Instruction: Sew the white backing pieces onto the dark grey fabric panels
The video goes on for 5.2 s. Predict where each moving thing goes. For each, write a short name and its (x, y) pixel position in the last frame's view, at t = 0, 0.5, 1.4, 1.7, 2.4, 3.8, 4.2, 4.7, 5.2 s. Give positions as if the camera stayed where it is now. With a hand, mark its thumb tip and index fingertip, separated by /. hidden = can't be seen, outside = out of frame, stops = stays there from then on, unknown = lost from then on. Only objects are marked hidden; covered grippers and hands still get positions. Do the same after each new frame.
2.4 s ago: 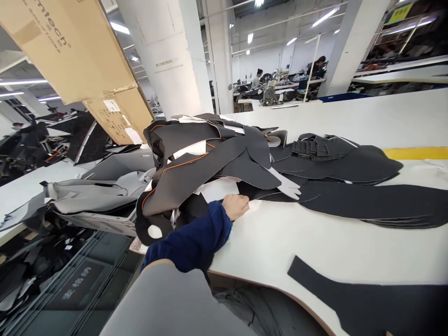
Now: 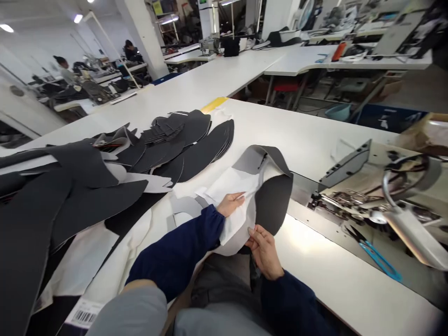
curved dark grey fabric piece: (272, 205) (278, 213) hidden hidden hidden hidden hidden (290, 258) hidden
grey panel with white backing and orange piping: (237, 191) (239, 195) (257, 220) (256, 224) (259, 224) (280, 229) (277, 222) (272, 213) (276, 210)
left hand: (248, 198)/(250, 195) (267, 200)/(266, 181) (282, 209)/(284, 198) (282, 220)/(282, 206) (285, 221)/(286, 208) (309, 223)/(310, 213) (304, 251)/(308, 247) (295, 255)/(311, 245) (303, 251)/(316, 236)
right hand: (251, 228)/(251, 234) (252, 244)/(246, 235) (252, 259)/(245, 258) unknown

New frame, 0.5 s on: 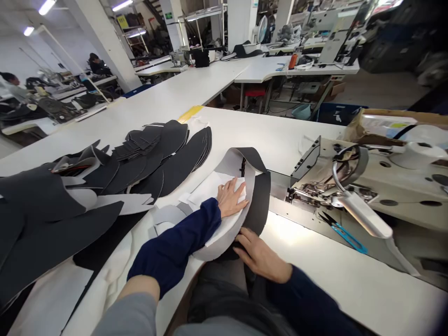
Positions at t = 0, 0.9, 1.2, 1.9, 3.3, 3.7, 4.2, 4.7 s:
curved dark grey fabric piece: (258, 210) hidden hidden hidden hidden hidden (275, 250) hidden
grey panel with white backing and orange piping: (221, 198) (240, 220) (239, 224) (242, 224) (262, 225) (258, 219) (253, 210) (256, 207)
left hand: (247, 199)/(244, 181) (262, 205)/(263, 194) (263, 215)/(262, 201) (266, 215)/(266, 203) (286, 214)/(287, 204) (283, 241)/(287, 237) (277, 246)/(290, 234) (284, 241)/(293, 225)
right hand: (237, 244)/(231, 236) (241, 259)/(235, 260) unknown

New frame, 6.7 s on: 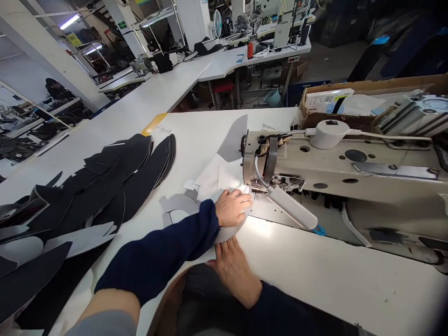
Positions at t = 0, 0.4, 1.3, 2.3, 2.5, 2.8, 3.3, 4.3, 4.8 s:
curved dark grey fabric piece: hidden hidden (228, 223) (210, 236) (216, 233) (221, 230) (228, 233) stops
grey panel with white backing and orange piping: (221, 182) (220, 184) (221, 173) (221, 175) (222, 173) (221, 172) (219, 173) (213, 175) (214, 177)
left hand: (244, 212)/(252, 205) (238, 224)/(247, 217) (246, 205)/(252, 198) (238, 212)/(246, 213) (236, 207)/(244, 209) (237, 201)/(247, 204) (240, 207)/(245, 202) (241, 209)/(246, 207) (241, 207)/(248, 208)
right hand: (206, 259)/(215, 237) (209, 258)/(218, 236) (220, 243)/(231, 221) (222, 245)/(227, 224) (225, 242)/(230, 222) (231, 233)/(235, 215) (241, 228)/(242, 215) (226, 245)/(231, 224) (228, 241)/(233, 224)

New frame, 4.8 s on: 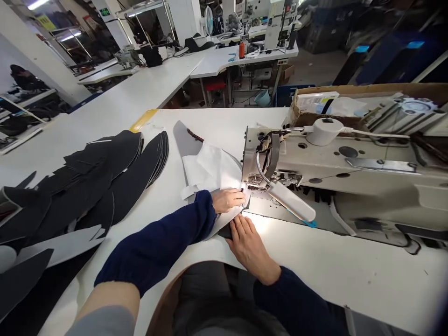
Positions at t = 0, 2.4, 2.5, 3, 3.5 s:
curved dark grey fabric piece: (227, 231) (239, 202) (238, 204) (238, 207) (241, 210)
grey panel with white backing and orange piping: (211, 175) (210, 164) (210, 164) (208, 162) (205, 163)
left hand: (238, 203)/(245, 204) (243, 186)/(245, 182) (243, 186)/(244, 183) (242, 184)/(242, 179) (245, 182)/(241, 180)
right hand: (227, 238)/(231, 220) (235, 220)/(231, 211) (238, 225)/(233, 215) (241, 228)/(234, 219) (248, 223)/(242, 216)

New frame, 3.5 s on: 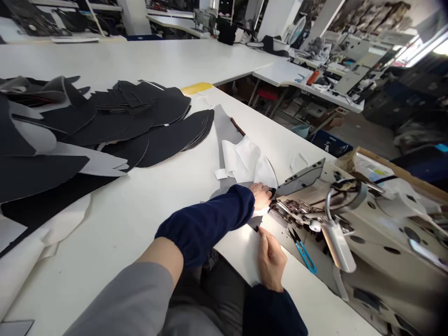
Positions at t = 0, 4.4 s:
grey panel with white backing and orange piping: (245, 163) outside
left hand: (271, 201)/(266, 197) outside

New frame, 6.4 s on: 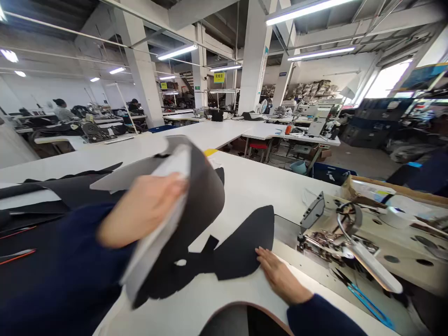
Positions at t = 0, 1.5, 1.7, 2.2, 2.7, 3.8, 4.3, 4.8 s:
curved dark grey fabric piece: (245, 245) (275, 269) (282, 266) (282, 271) hidden hidden hidden hidden
grey panel with white backing: (181, 210) (238, 252) (246, 262) (243, 285) (239, 291) (258, 281) stops
left hand: (186, 187)/(185, 194) (269, 244)/(265, 228) (276, 242)/(274, 230) (277, 265)/(275, 252) (277, 274)/(277, 262) (294, 265)/(293, 255) stops
right hand: (266, 267)/(254, 260) (268, 330)/(259, 283) (253, 310)/(249, 300) (253, 319)/(249, 322) (256, 324)/(250, 327) (283, 311)/(279, 317) (283, 312)/(276, 317) (284, 313)/(276, 314)

